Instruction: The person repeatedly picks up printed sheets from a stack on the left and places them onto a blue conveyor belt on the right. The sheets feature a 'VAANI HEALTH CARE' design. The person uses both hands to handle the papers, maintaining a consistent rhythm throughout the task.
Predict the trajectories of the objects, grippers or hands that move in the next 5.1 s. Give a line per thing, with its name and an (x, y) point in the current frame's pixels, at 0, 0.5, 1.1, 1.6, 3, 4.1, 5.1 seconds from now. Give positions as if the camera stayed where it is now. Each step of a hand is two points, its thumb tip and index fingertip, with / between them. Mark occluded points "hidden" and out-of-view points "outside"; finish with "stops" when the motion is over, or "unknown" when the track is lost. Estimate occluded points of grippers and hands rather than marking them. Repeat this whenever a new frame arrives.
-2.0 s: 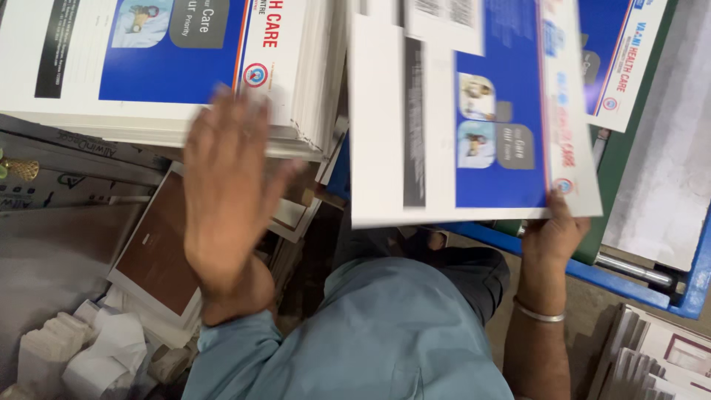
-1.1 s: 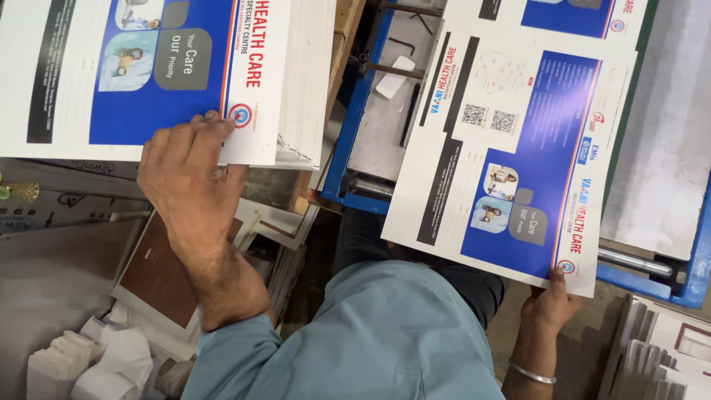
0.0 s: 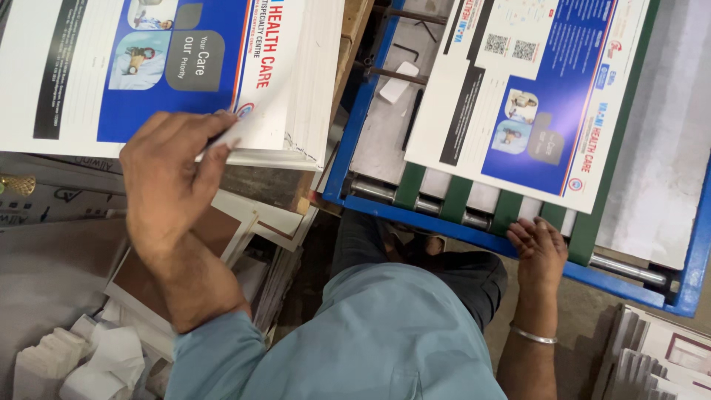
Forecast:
printed health care sheet: (139, 61) (238, 91) (472, 104) (516, 137) outside stops
printed health care sheet: hidden (154, 80) (154, 80) (154, 80) (146, 85) (489, 96) (514, 139)
printed health care sheet: hidden hidden hidden hidden hidden (134, 78) (163, 69)
left hand: (227, 142)/(225, 121) (356, 197)/(355, 162) outside unknown
right hand: (544, 222)/(537, 217) (455, 214)/(440, 182) (571, 201)/(583, 195) (586, 253)/(598, 240) (540, 222)/(533, 216) (580, 193)/(588, 179) (565, 254)/(575, 244)

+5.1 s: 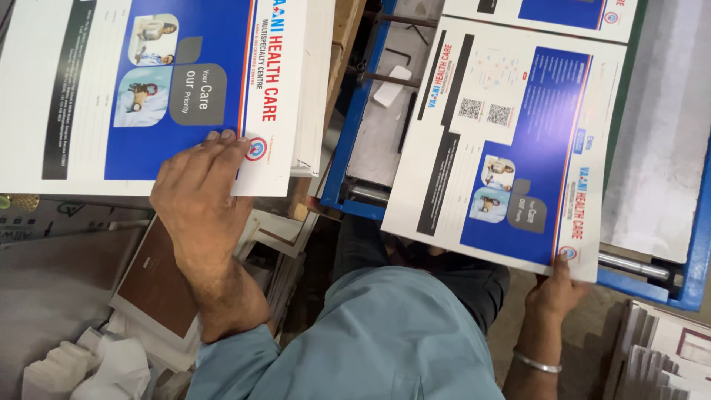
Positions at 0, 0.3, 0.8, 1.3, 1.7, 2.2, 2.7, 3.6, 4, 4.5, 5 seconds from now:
printed health care sheet: (503, 150) (509, 125) (516, 81) (516, 81) (516, 81) (516, 81) (516, 81) hidden hidden hidden hidden
printed health care sheet: (150, 89) (149, 90) (150, 92) (183, 93) (347, 104) (513, 122) (490, 160) (511, 104) (538, 11) stops
printed health care sheet: hidden hidden hidden outside outside (127, 84) (133, 88) (141, 91) (143, 91) (231, 104) (443, 101)
left hand: (247, 165)/(242, 141) (242, 170)/(242, 144) (249, 185)/(244, 145) (280, 186)/(276, 139) (371, 273)/(362, 214) (244, 153)/(239, 126) (245, 163)/(230, 129) (239, 160)/(232, 146) (243, 179)/(233, 143) (328, 191)/(332, 149) (300, 211)/(275, 161)
right hand: (563, 251)/(573, 241) (564, 223)/(572, 215) (555, 224)/(550, 220) (470, 207)/(456, 184) (493, 176)/(488, 157) (580, 214)/(590, 208) (558, 262)/(564, 253) (565, 204)/(563, 199) (538, 218)/(535, 213) (440, 217)/(428, 195) (538, 182)/(549, 166)

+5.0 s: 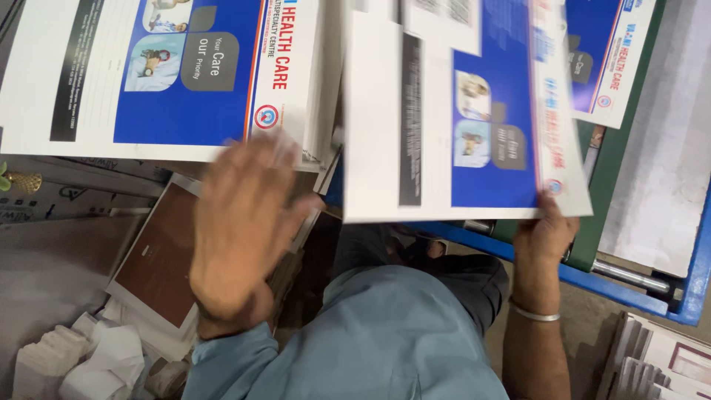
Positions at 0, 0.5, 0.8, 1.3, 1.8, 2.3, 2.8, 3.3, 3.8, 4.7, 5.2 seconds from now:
printed health care sheet: (464, 100) (524, 133) (509, 158) (519, 126) (534, 85) (534, 85) (534, 85) (534, 85) (534, 85) hidden hidden
printed health care sheet: (156, 72) (173, 75) (173, 72) (172, 79) (171, 85) (276, 115) (459, 111) (536, 138) (516, 157) (535, 84) (535, 84)
printed health care sheet: hidden hidden hidden hidden hidden (51, 73) (51, 73) (160, 80) (170, 62) (157, 67) (259, 96)
left hand: (316, 204)/(296, 152) (269, 151)/(259, 116) (254, 143)/(252, 121) (261, 150)/(253, 128) (263, 156)/(251, 126) (394, 225)/(389, 174) (314, 192)/(287, 136) (263, 155)/(246, 114) (259, 145)/(245, 119) (234, 154)/(230, 120) (366, 199)/(369, 157)
right hand: (546, 188)/(558, 173) (572, 241)/(585, 233) (555, 266)/(565, 256) (564, 228)/(575, 221) (547, 221)/(541, 216) (450, 220)/(438, 184) (554, 193)/(563, 178) (584, 248)/(595, 237) (557, 273)/(567, 263) (562, 232)/(556, 229) (466, 220)/(453, 185)

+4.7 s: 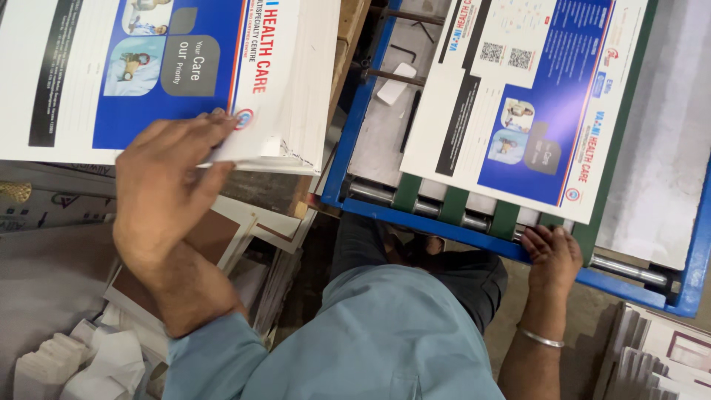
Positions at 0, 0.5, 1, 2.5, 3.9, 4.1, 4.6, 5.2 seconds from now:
printed health care sheet: (139, 72) (241, 102) (416, 116) (514, 128) (561, 65) stops
printed health care sheet: hidden (25, 68) (25, 68) (139, 73) (249, 139) (323, 143) (521, 125) (506, 147)
printed health care sheet: hidden hidden hidden hidden (39, 84) (39, 84) (138, 81) (146, 70)
left hand: (225, 157)/(219, 123) (359, 201)/(361, 159) (332, 266)/(325, 216) (242, 143)/(237, 129) (416, 268)/(412, 201) (363, 289)/(360, 225) (243, 154)/(235, 122) (243, 149)/(233, 120)
right hand: (561, 228)/(555, 225) (462, 220)/(448, 185) (527, 187)/(533, 171) (572, 226)/(583, 218) (444, 192)/(441, 166) (509, 175)/(516, 151) (585, 228)/(597, 222) (558, 258)/(569, 248)

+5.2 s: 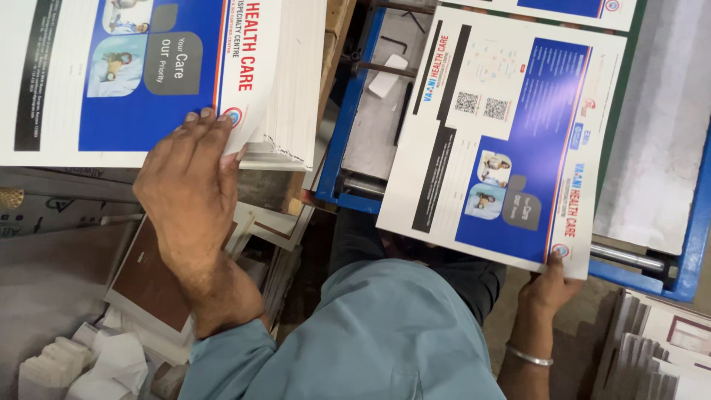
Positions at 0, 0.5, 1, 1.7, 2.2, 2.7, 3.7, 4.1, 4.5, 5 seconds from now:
printed health care sheet: (500, 142) (513, 106) (541, 75) (541, 75) (541, 75) (541, 75) hidden hidden hidden hidden
printed health care sheet: (133, 72) (129, 77) (120, 77) (330, 117) (518, 111) (494, 156) (520, 78) stops
printed health care sheet: hidden hidden hidden (50, 71) (109, 75) (132, 69) (112, 71) (87, 49) (321, 113) (525, 118)
left hand: (235, 150)/(224, 121) (240, 153)/(214, 117) (193, 156)/(192, 115) (378, 296)/(374, 229) (246, 151)/(217, 107) (238, 149)/(222, 119) (234, 154)/(218, 123) (185, 106)/(178, 77) (429, 258)/(438, 227) (358, 257)/(350, 252)
right hand: (557, 250)/(567, 241) (556, 208)/(557, 200) (509, 204)/(501, 195) (482, 170)/(486, 149) (576, 212)/(588, 205) (544, 262)/(554, 250) (543, 209)/(536, 205) (507, 198)/(498, 185) (459, 170)/(452, 148) (568, 213)/(575, 205)

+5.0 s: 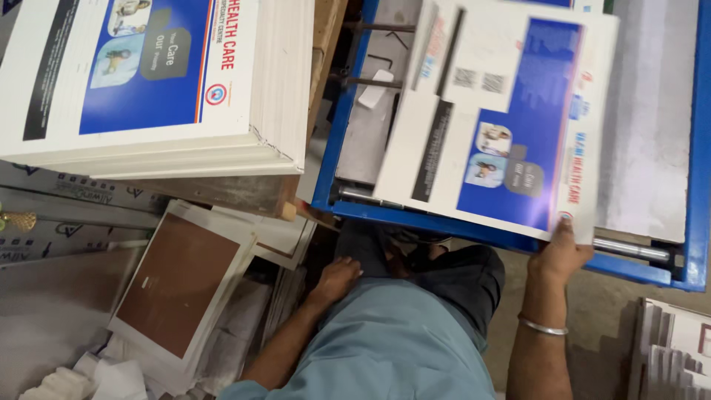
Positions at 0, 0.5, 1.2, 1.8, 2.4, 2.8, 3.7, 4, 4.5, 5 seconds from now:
printed health care sheet: (498, 117) (480, 177) (488, 133) (505, 82) (505, 82) (505, 82) (505, 82) hidden hidden hidden
printed health care sheet: (128, 67) (128, 67) (128, 67) (128, 67) (140, 63) (140, 52) (393, 94) (497, 104) (501, 105) (503, 81)
printed health care sheet: hidden hidden hidden hidden hidden hidden (143, 48) (147, 61) (163, 67) (162, 70)
left hand: (366, 273)/(357, 269) (372, 274)/(363, 270) (373, 277)/(361, 277) (256, 150)/(204, 101) (228, 113)/(209, 95) (237, 135)/(211, 112) (379, 241)/(367, 189) (252, 148)/(221, 102) (245, 152)/(237, 128) (241, 157)/(238, 129)
right hand: (564, 214)/(571, 206) (555, 273)/(560, 262) (569, 212)/(576, 203) (466, 304)/(471, 295) (455, 314)/(464, 319) (436, 279)/(441, 276) (499, 164)/(505, 148) (561, 192)/(574, 187) (565, 195)/(579, 194) (542, 184)/(537, 181)

